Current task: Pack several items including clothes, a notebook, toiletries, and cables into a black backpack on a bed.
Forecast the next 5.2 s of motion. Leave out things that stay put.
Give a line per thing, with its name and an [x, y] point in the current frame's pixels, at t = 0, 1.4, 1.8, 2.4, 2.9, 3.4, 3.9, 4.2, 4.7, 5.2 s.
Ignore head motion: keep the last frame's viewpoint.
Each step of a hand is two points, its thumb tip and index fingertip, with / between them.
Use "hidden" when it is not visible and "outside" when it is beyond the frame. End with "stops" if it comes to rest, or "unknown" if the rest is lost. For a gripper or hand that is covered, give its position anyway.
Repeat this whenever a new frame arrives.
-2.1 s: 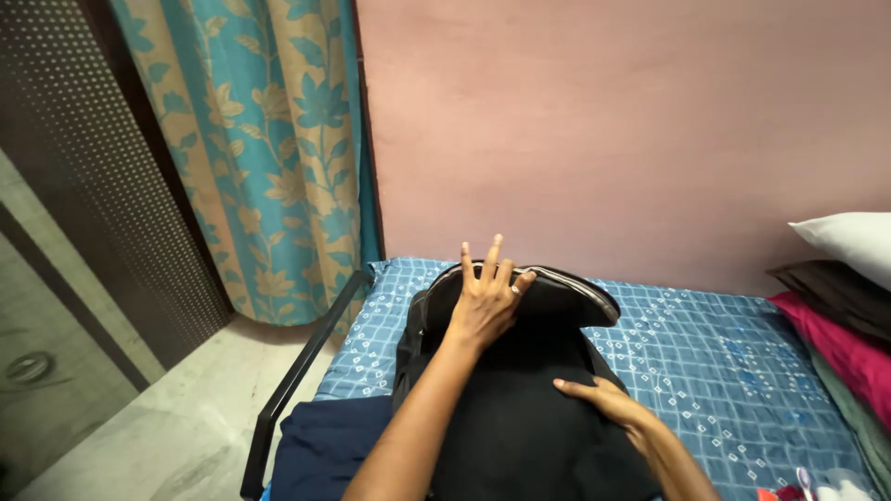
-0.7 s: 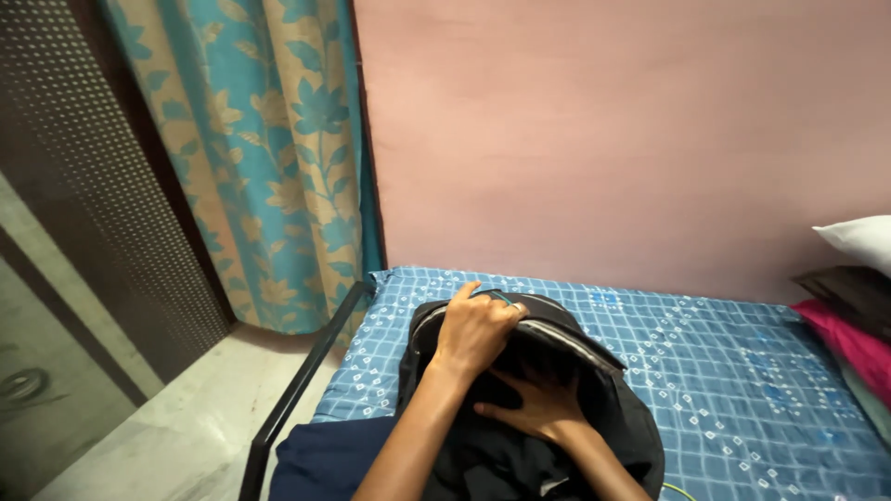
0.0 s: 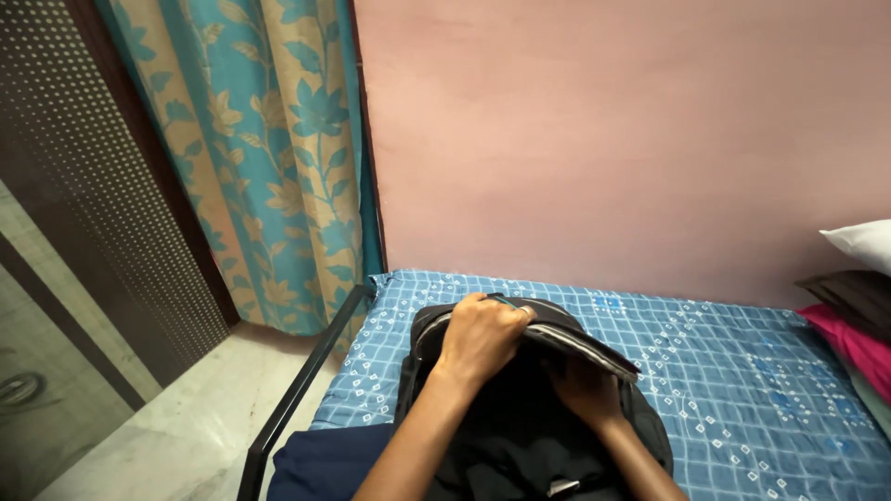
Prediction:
black backpack with teal stripe: [529, 411] [536, 437] [544, 430] [542, 432] [545, 440] [543, 438] [546, 430] [548, 438] [550, 414] [538, 395]
folded black garment: [522, 420] [531, 405] [507, 426] [529, 417] [544, 425] hidden hidden hidden hidden hidden
left hand: [507, 326]/[522, 324] [522, 302]/[539, 305] [533, 340]/[536, 345] [532, 331]/[545, 333] [529, 333]/[559, 337] [527, 350]/[555, 351] [535, 359]/[529, 365] [539, 339]/[540, 343] [548, 358]/[547, 361] [540, 364]/[529, 359]
right hand: [541, 362]/[557, 339] [542, 341]/[538, 325] [537, 319]/[527, 310] [554, 345]/[552, 328] [607, 387]/[599, 354] [456, 373]/[464, 339] [473, 338]/[476, 336] [470, 341]/[481, 312] [509, 324]/[501, 324] [498, 336]/[499, 334]

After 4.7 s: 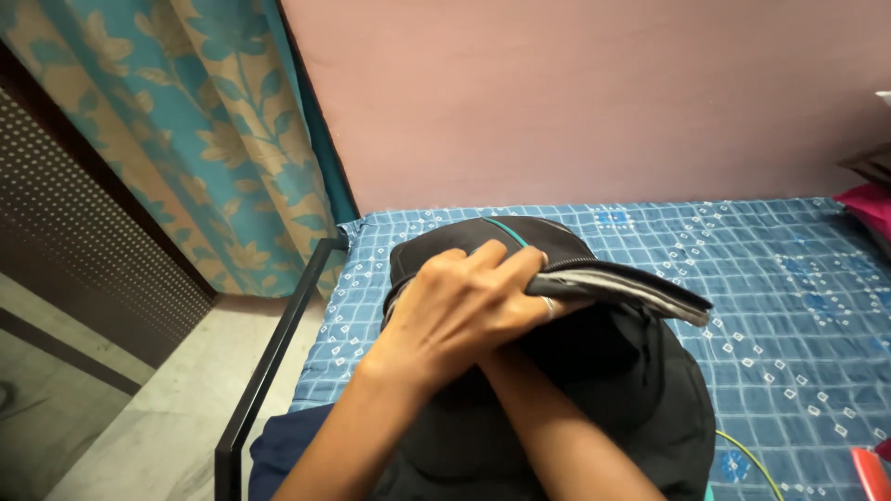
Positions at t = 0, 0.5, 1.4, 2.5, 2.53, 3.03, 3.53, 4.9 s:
black backpack with teal stripe: [550, 369] [523, 312] [526, 407] outside outside outside stops
folded navy blue garment: [299, 452] [299, 452] [299, 452] [299, 452] [299, 452] [299, 452] outside outside
left hand: [542, 299]/[541, 303] [532, 308]/[517, 303] [528, 369]/[546, 365] outside/[502, 478] outside/[503, 481] outside/[424, 497] outside unknown
right hand: [487, 260]/[476, 262] [480, 275]/[480, 271] [507, 295]/[502, 283] outside/[547, 496] outside/[546, 496] outside/[435, 480] outside outside

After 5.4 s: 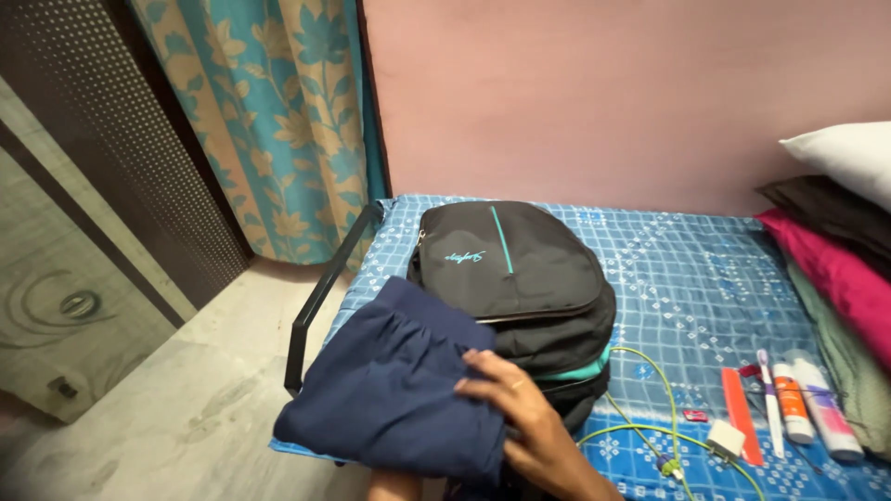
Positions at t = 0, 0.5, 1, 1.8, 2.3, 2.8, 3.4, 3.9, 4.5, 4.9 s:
black backpack with teal stripe: [515, 299] [515, 299] [515, 299] [515, 299] [515, 299] [515, 299] [515, 299] [485, 319] [483, 316] [480, 300]
folded navy blue garment: [397, 383] [497, 301] [510, 283] [532, 290] [532, 307] [547, 302] [560, 307] [567, 319] [549, 359] [528, 343]
right hand: [479, 439]/[454, 405] [531, 406]/[533, 370] [576, 324]/[538, 309] [568, 247]/[536, 238] [558, 263]/[550, 269] [577, 284]/[551, 293] [601, 299]/[577, 295] [617, 317]/[587, 305] [566, 373]/[555, 370] [551, 348]/[534, 348]

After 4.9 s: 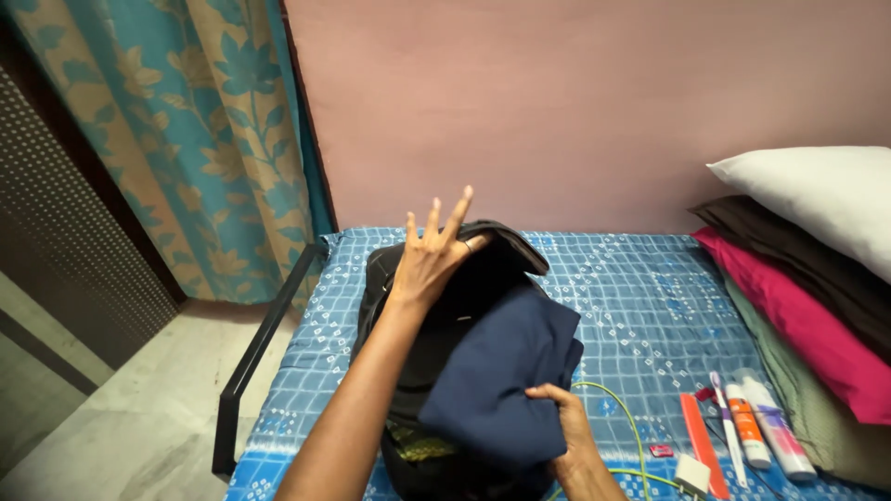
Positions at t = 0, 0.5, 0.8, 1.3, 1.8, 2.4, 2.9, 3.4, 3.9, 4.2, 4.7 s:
black backpack with teal stripe: [452, 348] [474, 343] [478, 348] [479, 348] [473, 350] [477, 349] [475, 340] [477, 335] [467, 329] [459, 328] [451, 352]
folded navy blue garment: [504, 379] [473, 323] [490, 294] hidden hidden hidden hidden hidden hidden hidden hidden
left hand: [465, 243]/[490, 230] [464, 264]/[504, 253] [459, 245]/[504, 232] [445, 247]/[489, 236] [452, 242]/[489, 229] [449, 255]/[493, 237] [451, 268]/[484, 267] [452, 283]/[485, 278] [466, 330]/[486, 323] [446, 330]/[475, 321] [433, 355]/[464, 343]
right hand: [532, 391]/[514, 390] [471, 297]/[465, 288] [472, 270]/[454, 258] [463, 250]/[448, 240] [435, 261]/[437, 247] [424, 282]/[426, 265] [438, 290]/[441, 272] [454, 304]/[458, 284] [442, 306]/[452, 289] [432, 312]/[440, 299] [429, 347]/[438, 340]

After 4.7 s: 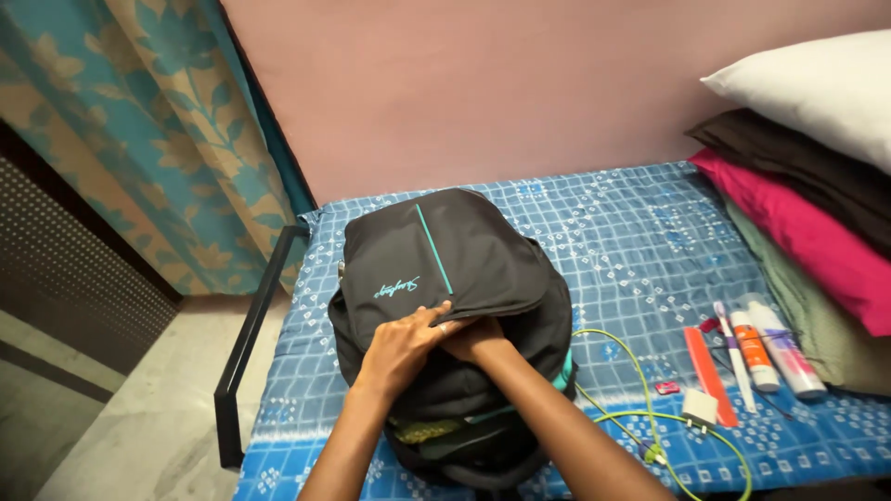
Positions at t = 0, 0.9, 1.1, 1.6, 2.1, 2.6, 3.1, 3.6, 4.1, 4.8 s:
black backpack with teal stripe: [451, 327] [461, 344] [468, 346] stops
orange comb: [710, 376] [710, 376] [710, 376] [710, 376] [710, 376] [710, 376] [710, 376] [710, 376] [718, 390] [683, 374]
left hand: [431, 333]/[463, 316] [446, 376]/[466, 352] [440, 387]/[464, 350] [486, 396]/[468, 360] [561, 396]/[547, 355] [634, 439]/[638, 388] [675, 467]/[669, 427] [679, 444]/[667, 422] [659, 445]/[650, 430] [654, 415]/[666, 378]
right hand: [429, 323]/[438, 314] [505, 401]/[500, 369] [513, 401]/[505, 369] [512, 377]/[509, 339] [565, 396]/[577, 343] [637, 430]/[637, 382] [710, 423]/[715, 388] [771, 374]/[770, 368] [703, 398]/[721, 385] [700, 390]/[689, 362]

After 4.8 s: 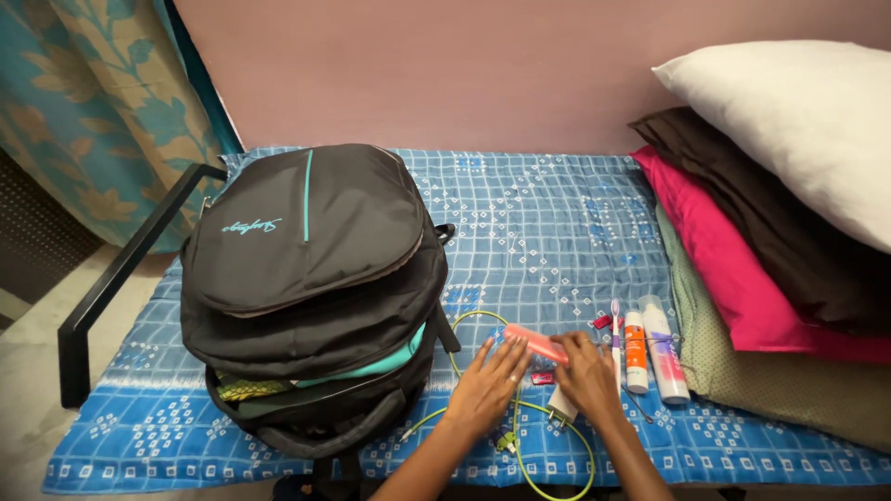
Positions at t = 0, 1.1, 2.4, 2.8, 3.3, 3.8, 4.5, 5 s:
orange comb: [546, 347] [445, 316] [319, 286] [310, 285] [333, 270] [335, 268] [315, 265] [304, 273]
left hand: [509, 384]/[526, 348] [426, 328]/[440, 305] [266, 226]/[304, 198] [247, 174]/[305, 155] [253, 185]/[302, 164] [259, 197]/[314, 179] [281, 280]/[291, 236] [321, 307]/[310, 260]
right hand: [561, 364]/[557, 336] [461, 330]/[454, 314] [354, 295]/[335, 270] [341, 287]/[320, 275] [350, 281]/[335, 266] [357, 282]/[338, 267] [342, 291]/[335, 259] [334, 317]/[333, 280]

